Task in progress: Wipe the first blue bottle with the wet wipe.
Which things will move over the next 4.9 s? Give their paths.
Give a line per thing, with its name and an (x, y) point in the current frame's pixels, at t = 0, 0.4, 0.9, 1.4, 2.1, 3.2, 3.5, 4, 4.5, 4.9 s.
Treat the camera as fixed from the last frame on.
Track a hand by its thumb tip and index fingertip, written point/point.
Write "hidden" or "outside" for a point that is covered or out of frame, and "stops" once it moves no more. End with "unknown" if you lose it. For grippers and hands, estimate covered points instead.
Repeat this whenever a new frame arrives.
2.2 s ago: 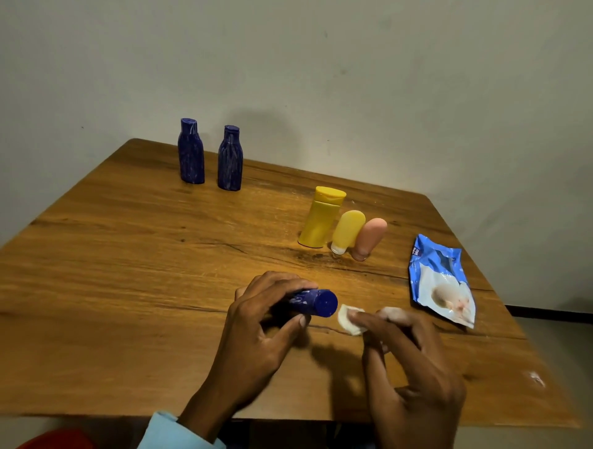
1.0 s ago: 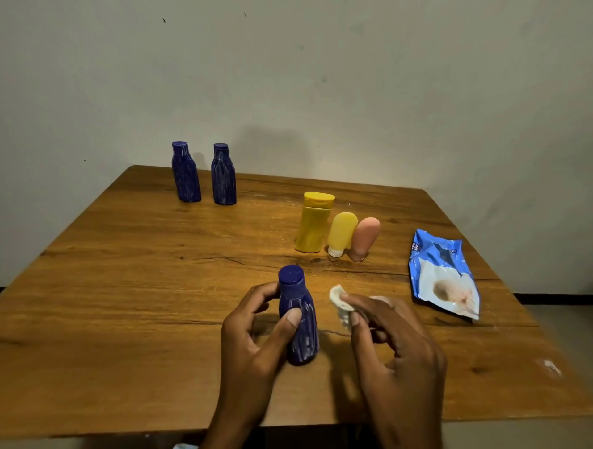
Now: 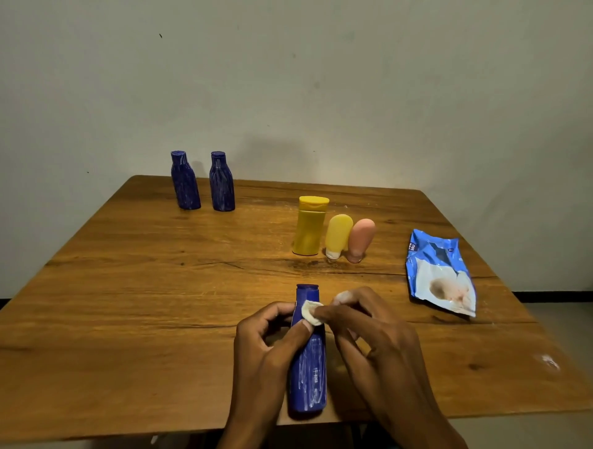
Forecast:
blue plastic bottle: (309, 354) (308, 355) (305, 349) (299, 349) (296, 356) (303, 361) (313, 362) (314, 361) (315, 363) (310, 368)
white wet wipe: (313, 313) (310, 313) (318, 318) (324, 317) (314, 300) (294, 314) (306, 305) (335, 310) (326, 332) (299, 309)
left hand: (311, 322)/(311, 309) (315, 323)/(314, 308) (300, 318)/(308, 313) (287, 317)/(294, 302) (285, 324)/(306, 299) (292, 305)/(296, 300) (293, 312)/(298, 303) (284, 312)/(295, 304) (282, 313)/(296, 306) (283, 315)/(304, 304)
right hand: (331, 330)/(314, 307) (329, 335)/(311, 307) (338, 331)/(321, 305) (338, 328)/(328, 311) (328, 315)/(318, 294) (298, 326)/(291, 314) (311, 313)/(307, 295) (338, 317)/(335, 302) (335, 334)/(328, 323) (308, 313)/(304, 300)

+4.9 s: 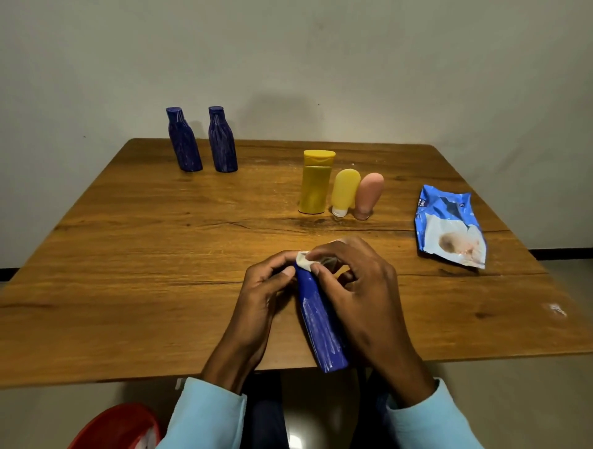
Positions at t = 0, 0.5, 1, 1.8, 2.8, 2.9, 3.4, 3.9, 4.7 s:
white wet wipe: (306, 261) (338, 277) (336, 281) (320, 260) (306, 288) (318, 312) (308, 275) (302, 254) (317, 287)
left hand: (290, 269)/(311, 258) (290, 269)/(311, 260) (290, 270)/(309, 261) (291, 271)/(308, 256) (288, 274)/(300, 258) (286, 273)/(298, 257) (287, 275)/(296, 252) (289, 276)/(299, 253) (281, 272)/(294, 253)
right hand: (316, 265)/(311, 252) (345, 280)/(341, 271) (347, 281)/(342, 274) (329, 263)/(323, 252) (318, 290)/(309, 283) (329, 308)/(320, 304) (317, 281)/(310, 269) (312, 260)/(305, 247) (329, 291)/(321, 281)

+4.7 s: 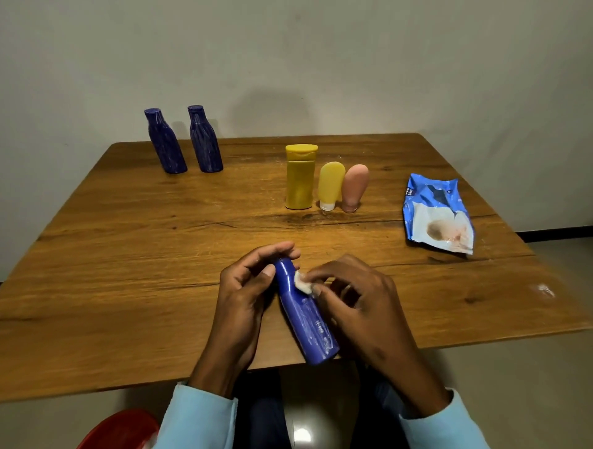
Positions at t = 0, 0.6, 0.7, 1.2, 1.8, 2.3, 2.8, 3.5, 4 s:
blue plastic bottle: (304, 313) (305, 315) (305, 315) (304, 316) (306, 313) (308, 309) (298, 314) (297, 315) (293, 317)
white wet wipe: (304, 283) (297, 291) (317, 316) (303, 304) (304, 294) (304, 275) (310, 299) (299, 300) (305, 297)
right hand: (316, 287)/(307, 277) (310, 294)/(297, 284) (328, 312)/(315, 308) (317, 308)/(301, 302) (323, 296)/(302, 295) (316, 275)/(300, 264) (328, 301)/(312, 290) (315, 306)/(301, 288) (321, 304)/(306, 291)

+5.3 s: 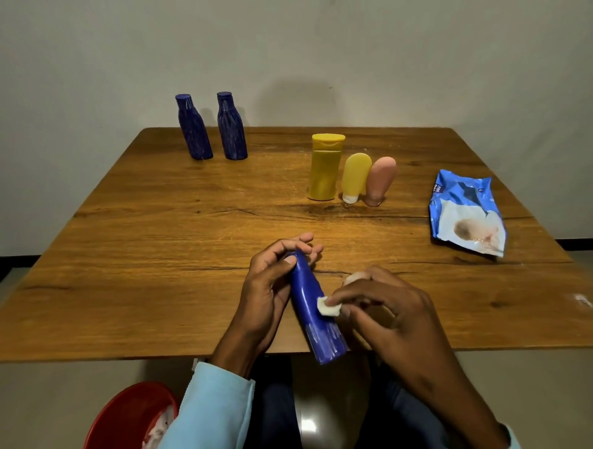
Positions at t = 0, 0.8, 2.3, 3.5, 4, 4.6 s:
blue plastic bottle: (314, 308) (320, 306) (309, 253) (322, 243) (322, 249) (317, 240)
white wet wipe: (330, 306) (347, 287) (317, 276) (350, 275) (341, 242) (315, 283)
left hand: (295, 257)/(310, 250) (311, 265)/(307, 250) (316, 213)/(334, 198) (325, 191)/(325, 210) (326, 201)/(335, 211) (318, 195)/(332, 196)
right hand: (342, 311)/(329, 301) (361, 291)/(350, 280) (332, 277)/(315, 268) (337, 286)/(343, 271) (343, 249)/(341, 231) (326, 294)/(314, 277)

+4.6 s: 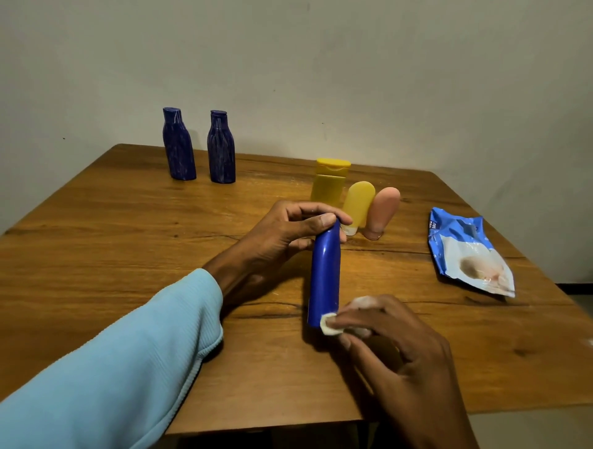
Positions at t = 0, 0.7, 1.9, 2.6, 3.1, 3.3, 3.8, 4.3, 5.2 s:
blue plastic bottle: (325, 272) (326, 267) (332, 271) (311, 263) (308, 263) (309, 263) (305, 268) (289, 272) (288, 271)
white wet wipe: (332, 325) (339, 315) (366, 297) (321, 324) (310, 286) (312, 330) (329, 252) (292, 288) (291, 346)
left hand: (328, 219)/(342, 222) (324, 213)/(339, 213) (313, 223)/(339, 211) (307, 215)/(336, 204) (303, 216)/(332, 205) (304, 215)/(333, 205) (312, 224)/(329, 208) (306, 224)/(318, 212) (302, 220)/(321, 211)
right hand: (344, 339)/(334, 316) (350, 338)/(337, 313) (375, 313)/(370, 290) (330, 340)/(325, 321) (319, 311)/(306, 284) (319, 347)/(310, 325) (338, 264)/(330, 247) (300, 300)/(290, 288) (300, 354)/(289, 342)

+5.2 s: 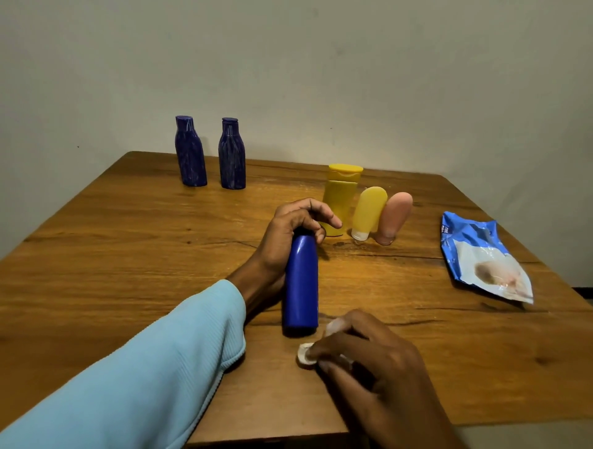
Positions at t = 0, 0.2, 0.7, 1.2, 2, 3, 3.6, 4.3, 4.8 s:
blue plastic bottle: (302, 278) (300, 279) (300, 277) (320, 261) (324, 267) (318, 275) (307, 272) (288, 267) (306, 243)
white wet wipe: (309, 355) (342, 305) (308, 317) (349, 288) (330, 338) (324, 223) (346, 286) (301, 310) (325, 293)
left hand: (315, 226)/(334, 217) (318, 224)/(335, 218) (319, 222)/(327, 215) (326, 216)/(328, 209) (310, 219)/(334, 213) (311, 232)/(336, 204) (315, 224)/(336, 203) (303, 216)/(315, 202) (304, 191)/(315, 187)
right hand: (318, 363)/(306, 350) (352, 318)/(343, 305) (318, 326)/(305, 314) (361, 295)/(351, 283) (342, 350)/(326, 335) (330, 242)/(323, 219) (356, 297)/(343, 282) (315, 318)/(297, 311) (331, 301)/(310, 282)

